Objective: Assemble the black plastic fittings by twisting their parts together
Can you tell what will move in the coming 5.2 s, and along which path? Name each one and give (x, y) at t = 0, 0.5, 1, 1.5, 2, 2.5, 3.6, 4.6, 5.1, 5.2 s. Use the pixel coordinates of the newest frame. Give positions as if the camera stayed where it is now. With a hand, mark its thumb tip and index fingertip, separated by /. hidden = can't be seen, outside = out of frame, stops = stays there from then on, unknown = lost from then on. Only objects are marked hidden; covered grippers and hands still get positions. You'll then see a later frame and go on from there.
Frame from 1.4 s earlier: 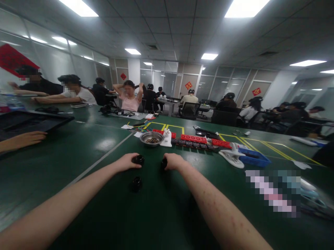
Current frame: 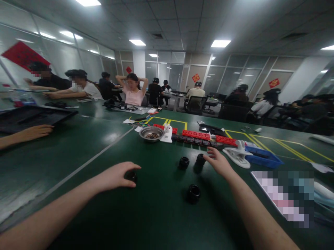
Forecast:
black plastic fitting: (193, 194) (193, 194) (193, 194) (193, 194) (193, 194) (191, 194) (181, 186) (181, 186) (184, 188) (184, 187)
black plastic fitting: (131, 176) (171, 172) (181, 171) (196, 175) (200, 168) stops
left hand: (132, 184)/(139, 168) (174, 180)/(179, 166) (183, 182)/(181, 166) (185, 185)/(187, 164) (185, 178)/(184, 169) (194, 210)/(192, 191) (184, 197)/(189, 183) (183, 195)/(189, 184) (182, 196)/(188, 187) (183, 197)/(187, 187)
right hand: (204, 155)/(207, 149) (203, 161)/(201, 158) (190, 170)/(189, 167) (192, 183)/(192, 175) (198, 175)/(202, 167) (204, 179)/(206, 176) (181, 191)/(179, 171) (181, 190)/(180, 175) (186, 193)/(182, 178) (183, 192)/(185, 174)

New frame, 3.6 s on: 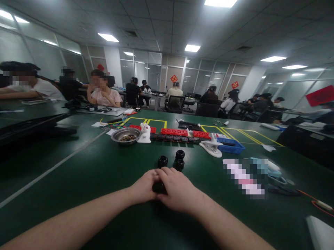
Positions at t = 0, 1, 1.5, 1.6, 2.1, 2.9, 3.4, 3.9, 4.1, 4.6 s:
right hand: (158, 193)/(155, 172) (158, 193)/(157, 176) (164, 194)/(160, 178) (160, 193)/(162, 174) (163, 193)/(164, 170) (166, 193)/(161, 173) (166, 193)/(160, 174) (165, 193)/(160, 174) (162, 189)/(164, 168) (161, 188)/(163, 170)

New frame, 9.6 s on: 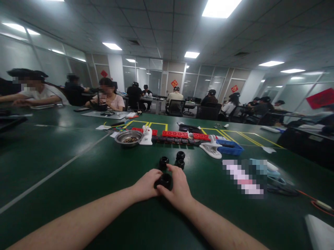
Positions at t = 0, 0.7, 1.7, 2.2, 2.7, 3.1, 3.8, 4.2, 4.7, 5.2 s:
right hand: (164, 185)/(166, 166) (167, 188)/(163, 169) (163, 187)/(166, 166) (162, 187)/(165, 169) (165, 186)/(165, 168) (165, 186)/(166, 168) (167, 185)/(165, 169) (166, 184)/(166, 169) (166, 185)/(165, 171) (165, 187)/(164, 173)

